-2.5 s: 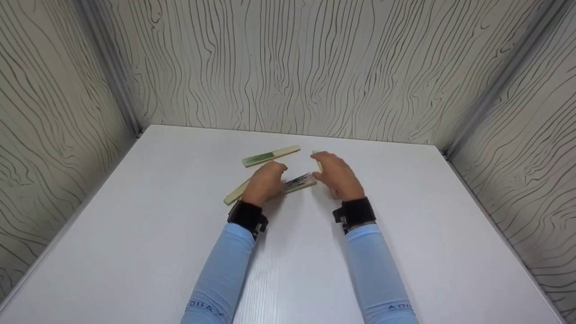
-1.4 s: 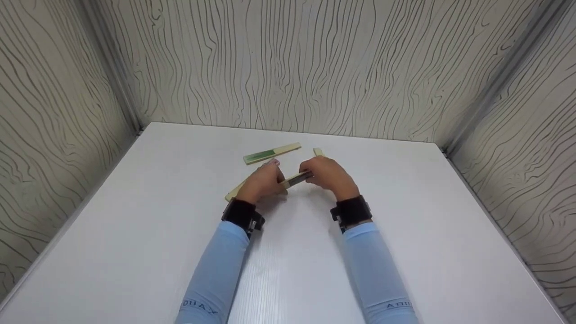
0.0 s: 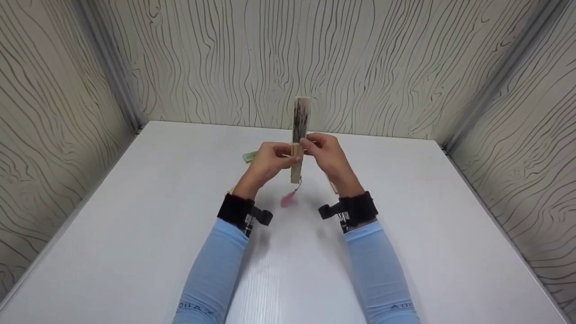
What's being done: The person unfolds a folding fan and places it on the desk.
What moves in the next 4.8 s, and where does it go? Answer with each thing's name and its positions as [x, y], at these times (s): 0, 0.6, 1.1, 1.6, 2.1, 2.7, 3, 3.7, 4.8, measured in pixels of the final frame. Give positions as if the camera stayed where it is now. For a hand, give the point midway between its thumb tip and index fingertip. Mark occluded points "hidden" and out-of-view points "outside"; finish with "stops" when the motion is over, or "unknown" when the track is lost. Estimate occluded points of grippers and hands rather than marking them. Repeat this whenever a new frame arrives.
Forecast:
white floral folding fan with pink tassel: [299, 139] [295, 130] [297, 129] [296, 129] [296, 130] [296, 131] [297, 130] [293, 120] [290, 108]
left hand: [308, 162] [302, 153] [304, 152] [302, 152] [301, 153] [300, 154] [298, 153] [285, 150] [277, 143]
right hand: [306, 149] [305, 153] [307, 153] [305, 152] [305, 154] [306, 155] [308, 155] [315, 147] [323, 141]

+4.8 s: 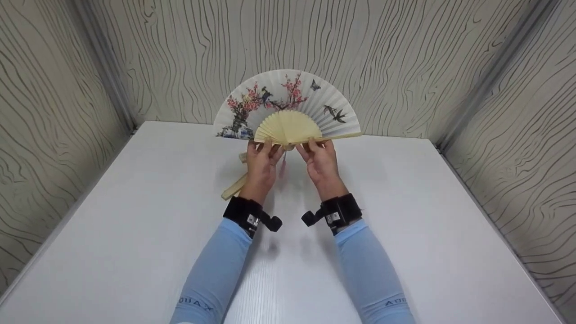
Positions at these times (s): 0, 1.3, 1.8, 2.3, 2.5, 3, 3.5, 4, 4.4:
white floral folding fan with pink tassel: [287, 108] [287, 108] [285, 108] [337, 121] [346, 134] [371, 140] [388, 142] [397, 140] [397, 143]
left hand: [274, 143] [283, 141] [285, 140] [336, 142] [348, 151] [367, 158] [369, 157] [360, 151] [311, 139]
right hand: [319, 140] [324, 158] [326, 153] [374, 161] [387, 169] [403, 179] [407, 175] [416, 171] [425, 145]

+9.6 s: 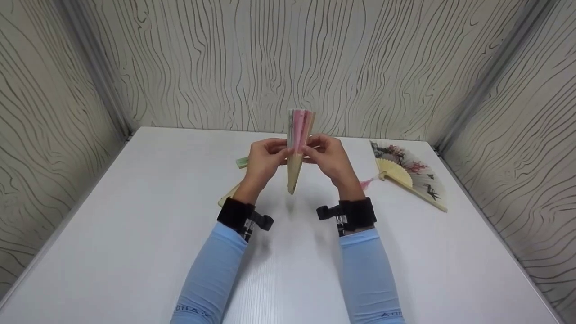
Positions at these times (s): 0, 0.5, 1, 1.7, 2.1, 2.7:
pink and white folding fan: [297, 150] [295, 147] [293, 140] [291, 121] [289, 106] [288, 107]
left hand: [300, 153] [292, 152] [284, 148] [267, 140] [256, 140] [270, 143]
right hand: [309, 154] [313, 151] [319, 148] [333, 140] [339, 140] [340, 141]

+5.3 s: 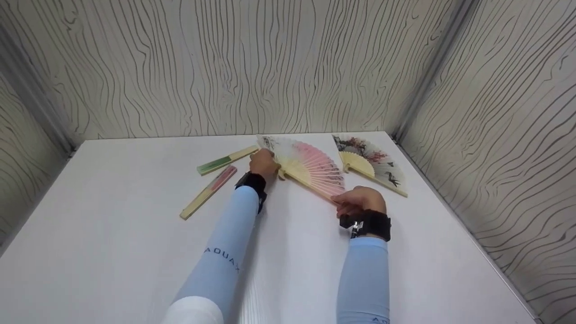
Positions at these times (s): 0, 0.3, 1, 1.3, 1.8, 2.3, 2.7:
left hand: [284, 172] [284, 171] [282, 170] [281, 171] [281, 170] [280, 167] [258, 156]
right hand: [342, 213] [342, 213] [341, 209] [340, 212] [339, 214] [342, 213] [349, 175]

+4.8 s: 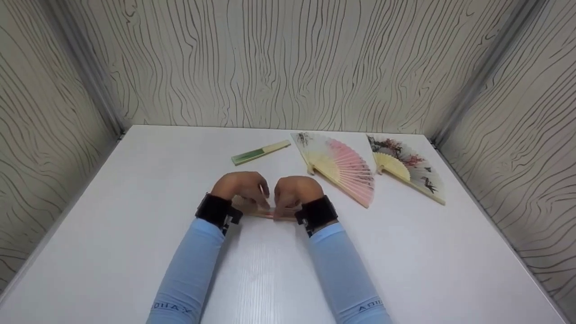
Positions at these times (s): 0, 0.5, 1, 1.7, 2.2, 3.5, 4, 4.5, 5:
green bamboo folding fan: [261, 151] [261, 151] [265, 183] [268, 193] [277, 163] [286, 132] stops
left hand: [273, 208] [258, 178] [247, 193] [259, 203] [269, 159] [292, 150] stops
right hand: [285, 219] [285, 195] [289, 188] [291, 205] [293, 177] [294, 148] [298, 146] stops

